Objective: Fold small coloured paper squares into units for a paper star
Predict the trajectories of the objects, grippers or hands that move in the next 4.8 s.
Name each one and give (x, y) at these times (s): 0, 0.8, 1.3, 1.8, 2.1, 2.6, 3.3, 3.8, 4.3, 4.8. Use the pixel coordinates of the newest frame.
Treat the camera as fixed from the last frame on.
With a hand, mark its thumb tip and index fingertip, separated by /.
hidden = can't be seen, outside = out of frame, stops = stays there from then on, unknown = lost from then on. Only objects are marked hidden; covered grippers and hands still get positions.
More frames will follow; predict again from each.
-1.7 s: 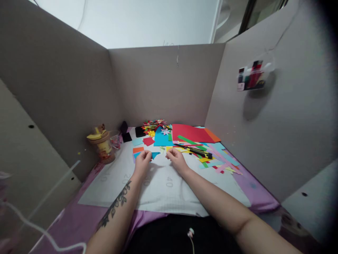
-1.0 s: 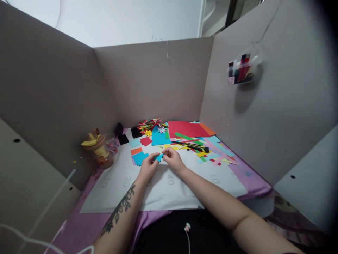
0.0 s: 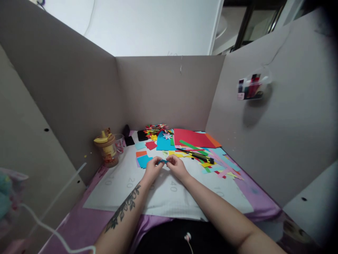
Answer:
folded blue paper unit: (163, 162) (167, 164) (166, 163) (167, 166) (166, 164) (167, 166) (165, 164) (164, 169) stops
left hand: (163, 162)/(163, 163) (167, 165)/(168, 163) (165, 164)/(167, 162) (163, 166)/(168, 163) (163, 166)/(165, 161) (166, 164)/(166, 166) (164, 162)/(163, 166) (165, 163)/(167, 169) stops

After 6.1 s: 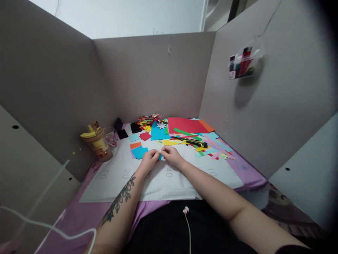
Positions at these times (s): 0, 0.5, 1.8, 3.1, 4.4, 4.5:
left hand: (159, 153)/(159, 158) (158, 153)/(159, 157) (157, 155)/(159, 157) (158, 155)/(156, 151) stops

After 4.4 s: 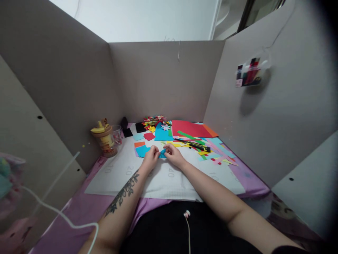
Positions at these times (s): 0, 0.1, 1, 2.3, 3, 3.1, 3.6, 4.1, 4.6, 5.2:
folded blue paper unit: (162, 154) (163, 154) (157, 148) (159, 152) stops
right hand: (166, 153)/(163, 148) (165, 154)/(162, 150) (159, 149)/(160, 145) (161, 150)/(161, 149) stops

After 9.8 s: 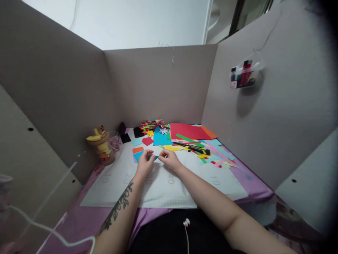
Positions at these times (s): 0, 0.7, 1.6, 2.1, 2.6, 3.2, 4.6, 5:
small blue paper square: (138, 157) (138, 157) (138, 157) (138, 157) (138, 157) (144, 158) (153, 158) (150, 156)
left hand: (154, 156)/(154, 153) (157, 156)/(157, 158) (157, 156)/(157, 157) (155, 158)/(156, 153) (153, 157)/(155, 151) (141, 156)/(143, 152) (149, 157)/(149, 155) (148, 157)/(147, 154)
right hand: (160, 157)/(160, 158) (160, 157)/(159, 158) (161, 155)/(160, 157) (158, 157)/(158, 154) (162, 153)/(164, 157) (159, 149)/(159, 150) (158, 156)/(156, 150) (159, 158)/(156, 158)

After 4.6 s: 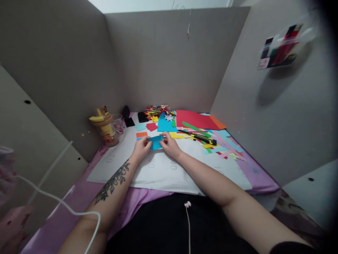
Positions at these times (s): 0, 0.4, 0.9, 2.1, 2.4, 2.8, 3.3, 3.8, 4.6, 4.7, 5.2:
left hand: (152, 142)/(152, 140) (151, 142)/(150, 139) (154, 144)/(155, 143) (157, 148)/(158, 145) (158, 148)/(158, 145) (158, 148)/(157, 150) (158, 147)/(157, 146) (157, 145)/(155, 143) (157, 145)/(155, 144) (156, 145)/(155, 145) (157, 148)/(159, 147)
right hand: (161, 142)/(160, 135) (162, 144)/(159, 143) (163, 141)/(165, 142) (159, 143)/(162, 143) (159, 142)/(163, 142) (159, 143)/(163, 143) (161, 142)/(163, 139) (161, 142)/(161, 139) (161, 143)/(161, 140) (161, 144)/(160, 140) (162, 148)/(157, 142)

